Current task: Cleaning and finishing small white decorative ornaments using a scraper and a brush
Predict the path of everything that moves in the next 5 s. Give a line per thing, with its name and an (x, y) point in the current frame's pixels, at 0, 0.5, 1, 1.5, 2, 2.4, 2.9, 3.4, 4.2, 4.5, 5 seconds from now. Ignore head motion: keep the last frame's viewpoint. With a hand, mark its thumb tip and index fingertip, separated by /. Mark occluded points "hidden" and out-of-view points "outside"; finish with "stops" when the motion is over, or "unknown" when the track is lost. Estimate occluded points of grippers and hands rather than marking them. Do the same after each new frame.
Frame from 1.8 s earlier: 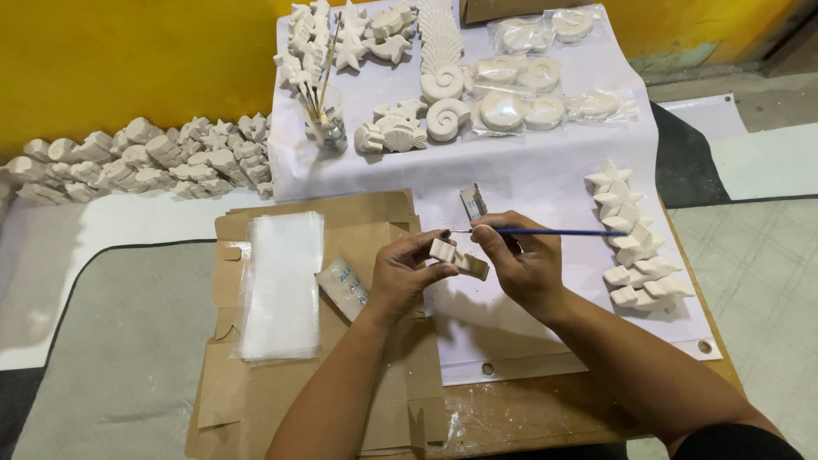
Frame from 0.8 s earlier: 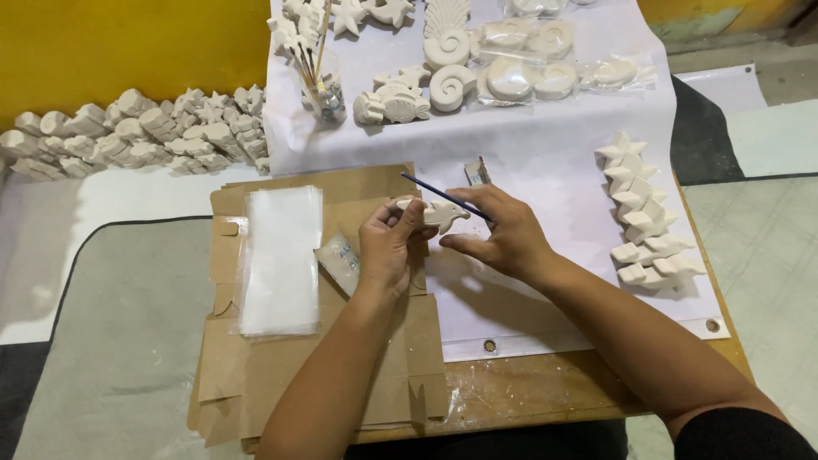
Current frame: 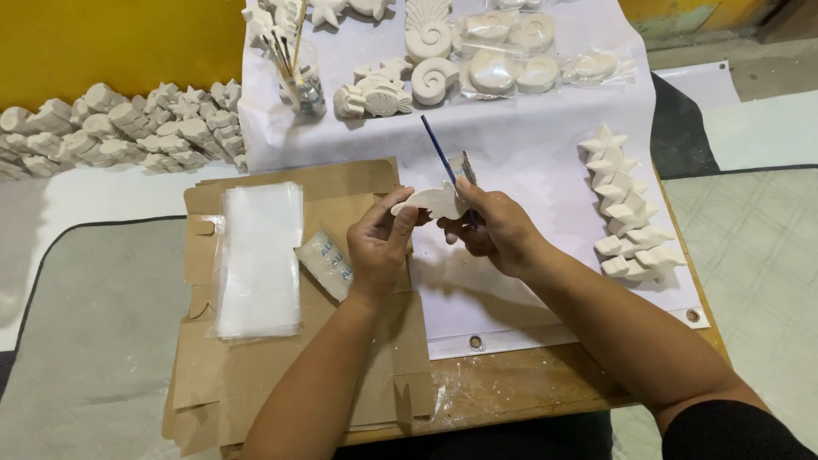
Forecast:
blue paintbrush: (449, 169) (461, 160) (456, 166) (453, 172) (461, 167) (458, 182) (472, 153) (460, 164) (439, 210) (452, 207) (545, 152)
white dolphin ornament: (432, 203) (439, 203) (439, 202) (434, 209) (435, 211) (432, 215) (430, 203) (439, 213) (439, 221) (455, 210) (542, 163)
left hand: (412, 209)/(412, 188) (421, 217)/(419, 196) (418, 210)/(417, 197) (418, 209)/(435, 204) (430, 219)/(432, 194) (390, 197)/(438, 204) (428, 222)/(419, 195) (447, 240)/(422, 191) (445, 228)/(437, 228) (439, 221)/(441, 209) (431, 220)/(434, 200)
right hand: (459, 171)/(453, 222) (432, 211)/(449, 193) (441, 210)/(449, 192) (440, 211)/(444, 189) (450, 200)/(452, 187) (440, 211)/(441, 187) (470, 178)/(461, 162) (449, 211)/(447, 188) (451, 233)/(450, 194) (467, 218)/(471, 189) (559, 176)/(558, 147)

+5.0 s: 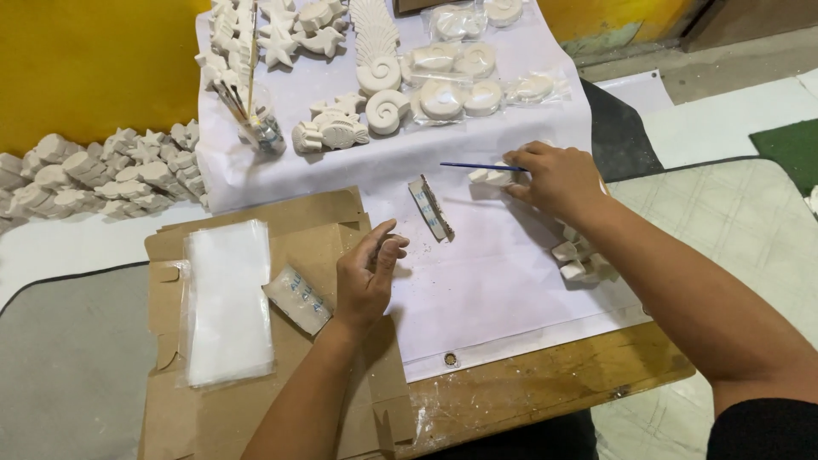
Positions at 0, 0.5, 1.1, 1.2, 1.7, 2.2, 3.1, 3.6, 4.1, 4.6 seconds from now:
blue paintbrush: (498, 167) (500, 165) (497, 166) (497, 161) (371, 236) (315, 236) (306, 219) stops
white dolphin ornament: (496, 178) (500, 177) (498, 175) (496, 177) (462, 172) stops
stack of white ornaments: (337, 126) (337, 126) (337, 126) (337, 126) (337, 126) (337, 126) (322, 120) (322, 123) (319, 116) (334, 117)
left hand: (392, 242)/(395, 222) (394, 243)/(398, 223) (395, 245)/(398, 224) (396, 244)/(396, 225) (373, 234)/(382, 229) (313, 218)/(327, 240) (333, 227)/(298, 218) (336, 226)/(303, 216) stops
right hand: (514, 189)/(510, 161) (520, 187)/(514, 159) (518, 186)/(514, 156) (515, 184)/(511, 146) (398, 255)/(399, 268) (393, 221)/(398, 237) (334, 154)/(310, 95) (339, 157)/(319, 108) (335, 151)/(320, 104) (360, 170)/(359, 107)

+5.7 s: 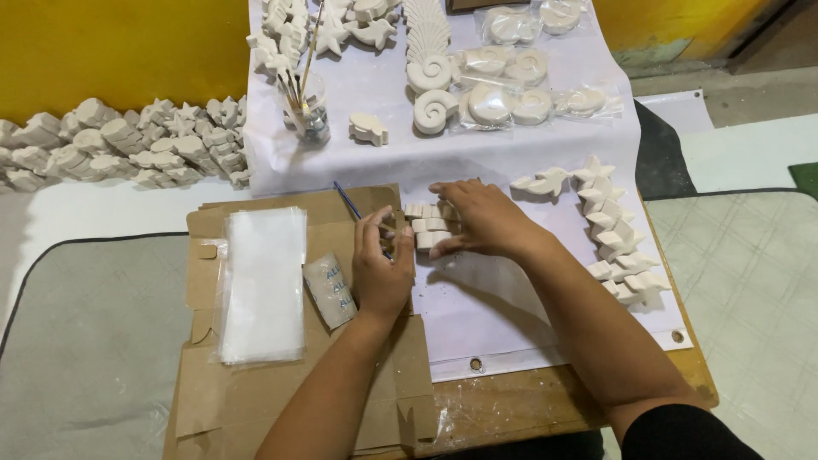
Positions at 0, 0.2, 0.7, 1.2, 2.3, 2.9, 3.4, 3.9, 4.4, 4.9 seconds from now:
blue paintbrush: (354, 211) (368, 221) stops
stack of white ornaments: (429, 226) (436, 230) (451, 238) (471, 260) stops
white dolphin ornament: (426, 211) (433, 211) (438, 202) (429, 232) (385, 214) (392, 214) (413, 234) (434, 234) (443, 237) (444, 240)
folded sandpaper scraper: (472, 204) (472, 204) (472, 204) (472, 204) (484, 209) (482, 211) (491, 218) (481, 243) (479, 250) (480, 250)
left hand: (406, 229)/(392, 208) (453, 255)/(424, 222) (445, 252)/(432, 222) (382, 224)/(420, 210) (386, 216)/(391, 210) (359, 215)/(392, 202) (380, 225)/(428, 223) (423, 235)/(452, 231) (456, 254)/(450, 218) (455, 258)/(457, 225)
right hand: (431, 259)/(436, 190) (451, 229)/(454, 199) (462, 207)/(460, 197) (463, 236)/(456, 226) (484, 213)/(492, 195) (482, 223)/(495, 204) (496, 227)/(482, 217) (451, 259)/(459, 247) (449, 256)/(454, 257) (454, 254)/(461, 264)

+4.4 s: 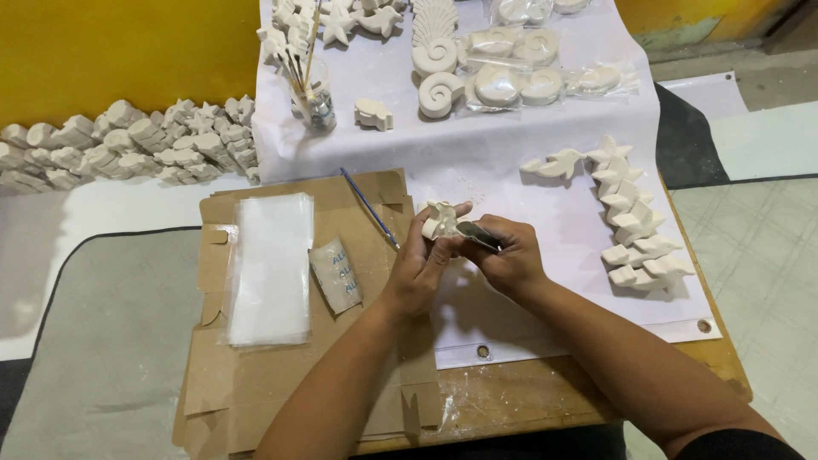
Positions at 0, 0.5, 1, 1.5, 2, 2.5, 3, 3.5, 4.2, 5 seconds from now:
white dolphin ornament: (441, 221) (441, 224) (443, 228) (443, 229) (433, 224) (426, 229) (438, 243) stops
folded sandpaper scraper: (479, 235) (480, 235) (482, 225) (484, 224) (492, 211) (467, 219) (464, 215) (458, 242) (461, 230) (455, 246)
left hand: (453, 237)/(449, 203) (453, 241)/(455, 209) (455, 250)/(449, 222) (455, 249)/(449, 221) (409, 215)/(439, 198) (395, 211)/(433, 199) (423, 227)/(454, 216) (420, 229)/(440, 205) (437, 238)/(455, 213) (432, 238)/(452, 209)
right hand: (449, 241)/(454, 242) (453, 239)/(460, 248) (462, 235)/(464, 242) (455, 230)/(456, 240) (482, 213)/(474, 206) (471, 231)/(469, 193) (470, 225)/(462, 220) (450, 254)/(444, 238) (458, 248)/(452, 233) (450, 264)/(445, 243)

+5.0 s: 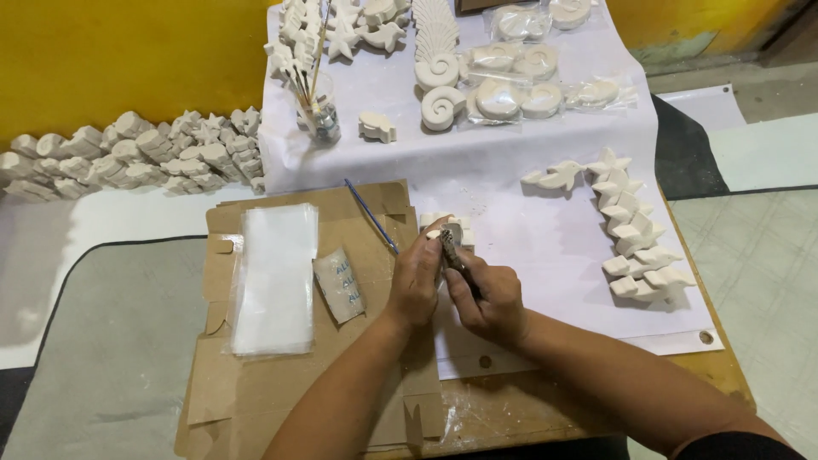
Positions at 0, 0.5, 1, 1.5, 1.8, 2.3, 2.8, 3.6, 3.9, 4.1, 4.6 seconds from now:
folded sandpaper scraper: (455, 253) (472, 220) (457, 239) (462, 230) (468, 220) (457, 243) (470, 222) (458, 238) (472, 231) (460, 239) (460, 237)
left hand: (432, 245)/(452, 217) (436, 247)/(454, 222) (434, 245)/(450, 218) (431, 243)/(450, 220) (431, 244)/(452, 219) (423, 242)/(443, 217) (430, 245)/(451, 222) (425, 245)/(451, 227) (422, 240)/(448, 221) (423, 244)/(450, 249) (422, 235)/(441, 258)
right hand: (450, 270)/(445, 250) (466, 238)/(465, 216) (450, 257)/(447, 237) (454, 251)/(453, 229) (462, 239)/(461, 218) (451, 262)/(450, 244) (463, 239)/(462, 221) (455, 254)/(449, 244) (471, 249)/(463, 235) (460, 258)/(452, 245) (458, 255)/(451, 243)

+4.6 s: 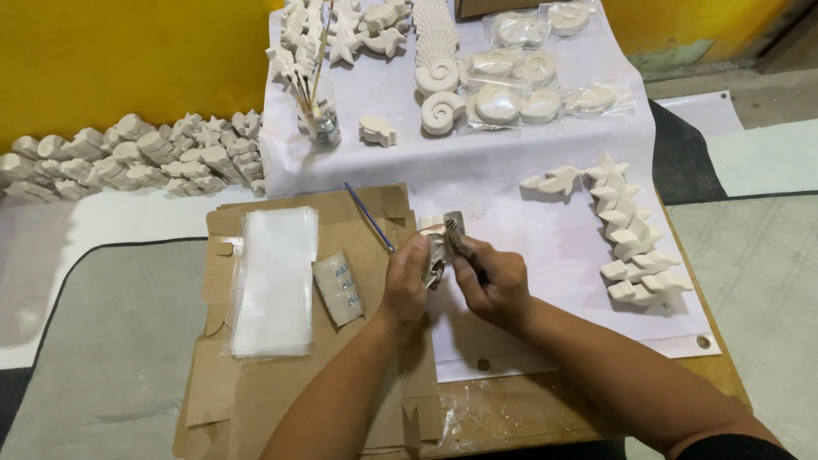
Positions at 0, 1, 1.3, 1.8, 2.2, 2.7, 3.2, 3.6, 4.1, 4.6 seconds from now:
folded sandpaper scraper: (458, 238) (462, 231) (459, 233) (465, 222) (451, 251) (463, 223) (457, 230) (459, 233) (465, 223) (456, 238)
left hand: (420, 236)/(439, 259) (422, 243)/(447, 262) (427, 250)/(452, 248) (428, 249)/(457, 233) (429, 249)/(453, 229) (424, 250)/(453, 238) (428, 252)/(452, 229) stops
right hand: (456, 256)/(448, 243) (455, 251)/(450, 236) (453, 256)/(446, 241) (462, 243)/(456, 226) (444, 274)/(442, 259) (456, 247)/(454, 235) (454, 251)/(449, 240) (453, 256)/(449, 241) (461, 244)/(455, 231) (451, 259)/(447, 244)

